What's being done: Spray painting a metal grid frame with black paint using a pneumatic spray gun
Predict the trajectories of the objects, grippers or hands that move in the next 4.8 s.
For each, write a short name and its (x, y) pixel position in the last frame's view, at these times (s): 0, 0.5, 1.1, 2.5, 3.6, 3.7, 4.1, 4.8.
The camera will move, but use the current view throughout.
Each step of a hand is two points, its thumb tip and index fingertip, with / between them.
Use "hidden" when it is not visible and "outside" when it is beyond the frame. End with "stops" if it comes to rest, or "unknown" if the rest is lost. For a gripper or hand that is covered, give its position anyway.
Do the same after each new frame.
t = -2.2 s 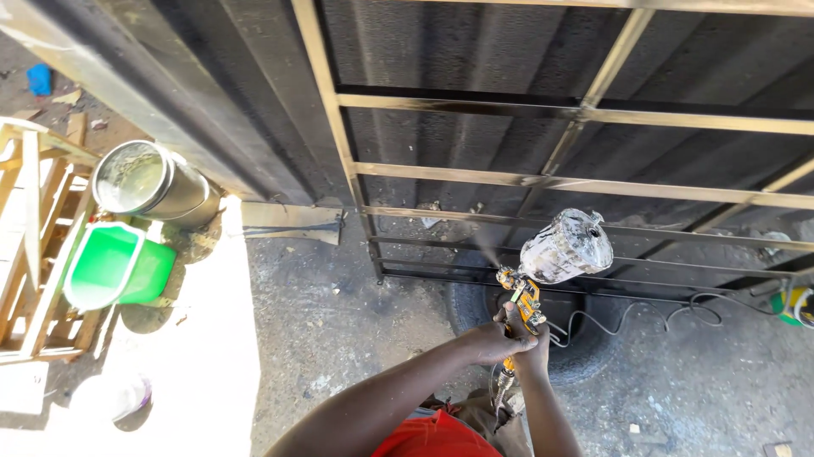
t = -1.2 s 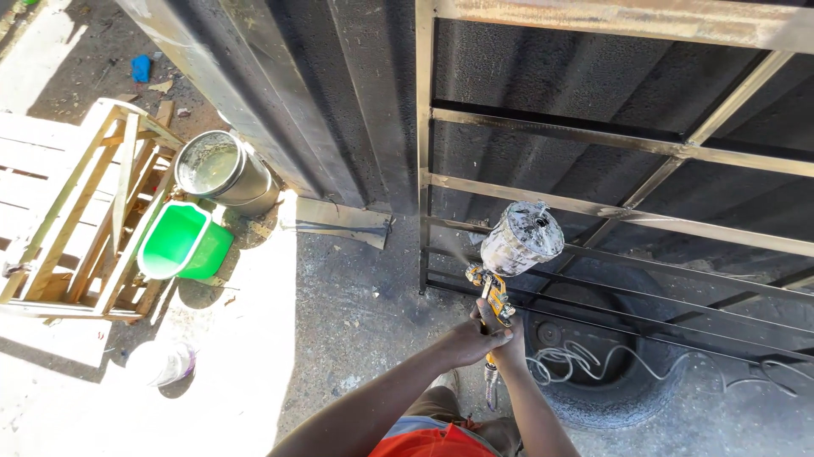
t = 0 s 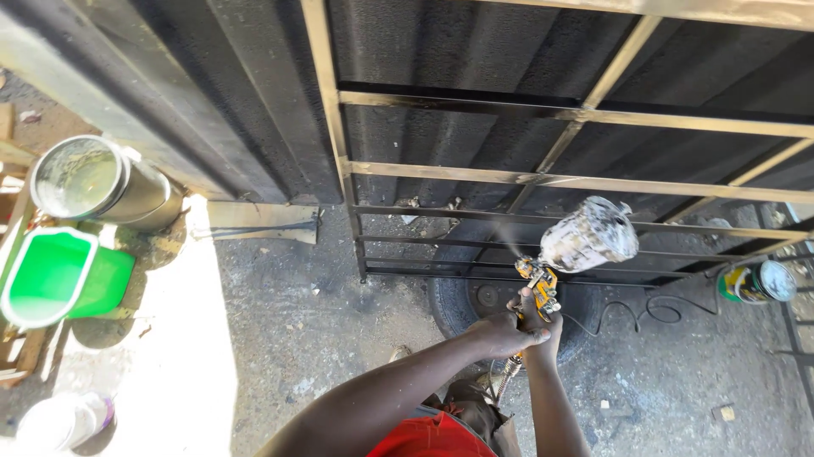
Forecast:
orange spray gun with paint-stained cup: (557, 260) (457, 220) (476, 222) (727, 269) outside outside outside outside
left hand: (553, 333)/(522, 333) (477, 288)/(457, 299) (501, 286)/(477, 300) (745, 335)/(690, 331) outside outside outside/(801, 369) outside
right hand: (523, 289)/(520, 298) (443, 259)/(444, 266) (457, 258)/(459, 272) (665, 296)/(670, 297) outside outside (795, 322)/(774, 325) outside

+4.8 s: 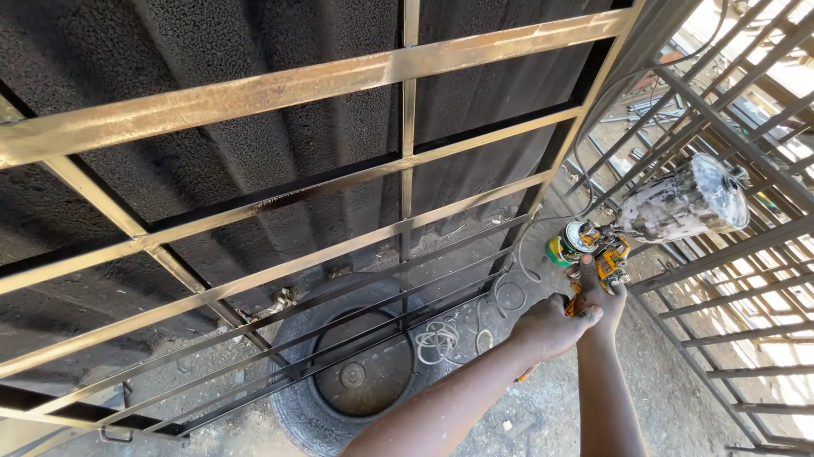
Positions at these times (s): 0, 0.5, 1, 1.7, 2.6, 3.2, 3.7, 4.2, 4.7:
orange spray gun with paint-stained cup: (632, 231) (563, 253) (517, 259) (627, 236) (551, 256) (556, 271) (485, 299) (374, 340) (285, 362)
left hand: (598, 312)/(570, 317) (576, 344)/(548, 346) (545, 359)/(516, 356) (611, 322)/(579, 320) (577, 358)/(548, 350) (566, 371)/(536, 359) (504, 409)/(473, 388) outside/(373, 446) outside
right hand: (585, 256)/(584, 267) (535, 290)/(533, 305) (501, 310)/(492, 312) (600, 273)/(582, 273) (530, 300)/(523, 314) (528, 306)/(520, 318) (464, 338)/(459, 354) (358, 386)/(357, 405) (281, 414)/(279, 427)

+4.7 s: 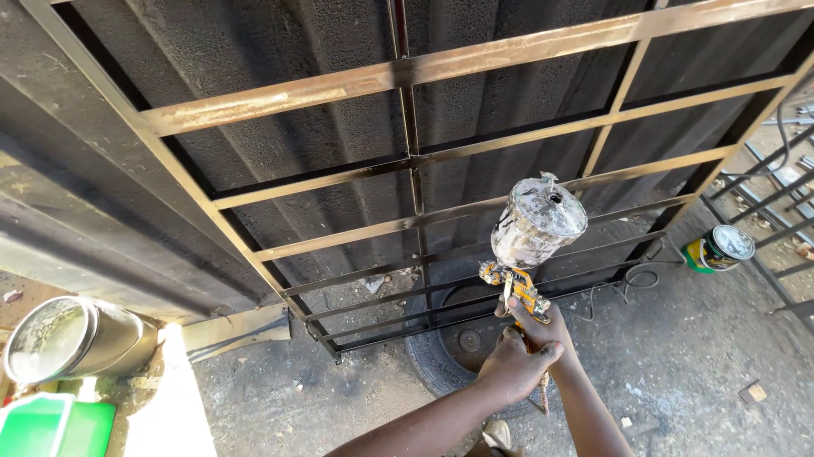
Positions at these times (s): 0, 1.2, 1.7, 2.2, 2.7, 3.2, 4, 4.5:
orange spray gun with paint-stained cup: (519, 258) (606, 241) (737, 211) (601, 205) (454, 221) (345, 236) (364, 251) (496, 260)
left hand: (560, 345)/(529, 345) (643, 318)/(601, 325) (754, 297)/(700, 299) (659, 303)/(625, 304) (507, 316)/(489, 315) (405, 327)/(390, 320) (406, 344)/(401, 341) (484, 350)/(472, 353)
right hand: (511, 298)/(502, 312) (583, 279)/(579, 294) (695, 240)/(683, 257) (584, 242)/(583, 259) (454, 259)/(458, 274) (349, 271)/(358, 283) (366, 289)/(369, 308) (474, 291)/(473, 304)

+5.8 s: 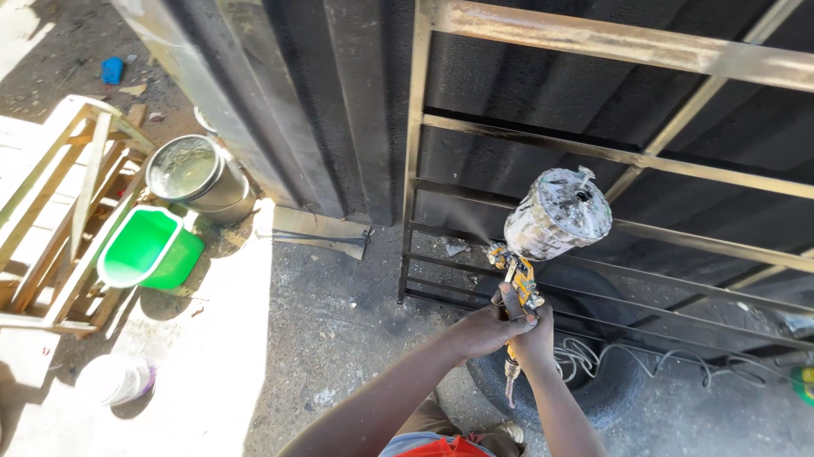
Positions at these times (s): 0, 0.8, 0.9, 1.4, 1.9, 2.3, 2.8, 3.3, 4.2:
orange spray gun with paint-stained cup: (528, 253) (666, 314) (640, 300) (538, 260) (691, 302) (710, 305) (811, 330) outside outside
left hand: (546, 312)/(521, 319) (652, 383)/(599, 372) (635, 371)/(578, 361) (565, 329)/(524, 329) (679, 384)/(637, 379) (721, 381)/(675, 381) outside/(793, 409) outside outside
right hand: (506, 287)/(500, 301) (592, 336)/(589, 330) (576, 325)/(573, 320) (507, 295)/(513, 297) (641, 331)/(633, 333) (661, 326)/(654, 328) (765, 358)/(744, 364) outside outside

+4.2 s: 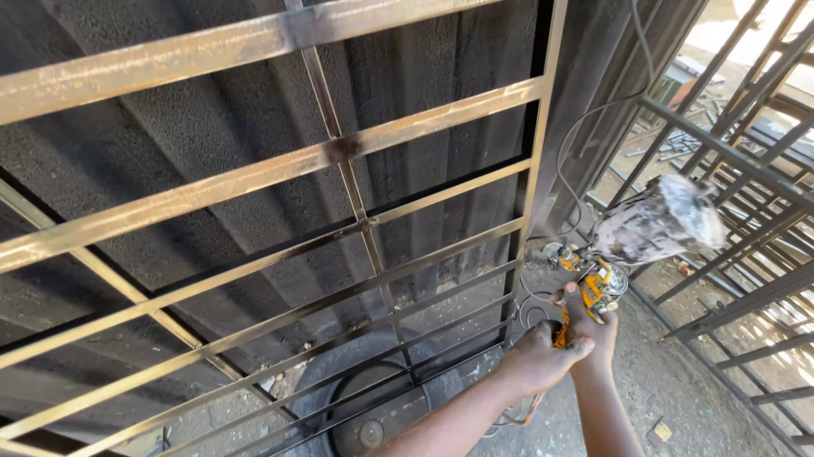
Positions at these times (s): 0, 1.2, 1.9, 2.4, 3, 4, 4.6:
orange spray gun with paint-stained cup: (610, 258) (645, 235) (584, 242) (661, 162) (687, 128) (496, 140) (462, 155)
left hand: (592, 340)/(560, 340) (632, 333)/(606, 321) (619, 359)/(593, 347) (670, 313)/(624, 296) (696, 287)/(665, 266) (567, 292)/(538, 276) (542, 307)/(528, 284)
right hand: (569, 286)/(567, 296) (599, 267)/(602, 269) (572, 288)/(561, 291) (626, 202)/(605, 203) (637, 175)/(627, 188) (473, 189)/(477, 210) (445, 214)/(455, 218)

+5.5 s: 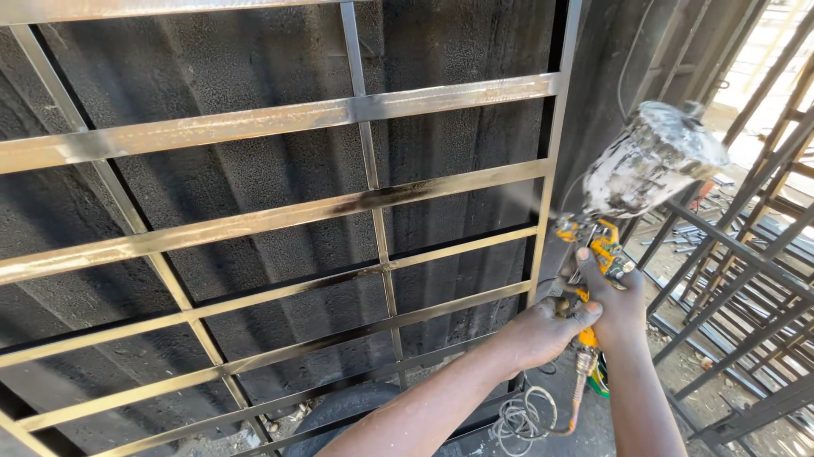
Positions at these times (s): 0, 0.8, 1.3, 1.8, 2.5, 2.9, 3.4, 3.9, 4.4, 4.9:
orange spray gun with paint-stained cup: (607, 213) (590, 216) (582, 210) (483, 227) (327, 250) (188, 279) (237, 280) (304, 294) (313, 302) (407, 308)
left hand: (610, 302)/(575, 308) (587, 302)/(592, 312) (576, 298)/(582, 311) (510, 310)/(529, 314) (316, 356)/(368, 357) (169, 398)/(246, 402) (168, 413)/(255, 393) (277, 416)/(293, 377) (324, 413)/(315, 383) (361, 425)/(370, 404)
right hand: (574, 249)/(572, 261) (568, 256)/(562, 262) (558, 251)/(552, 271) (488, 274)/(471, 273) (307, 297)/(311, 323) (176, 330)/(189, 355) (231, 330)/(242, 339) (285, 353)/(303, 347) (286, 360)/(290, 370) (366, 353)/(378, 356)

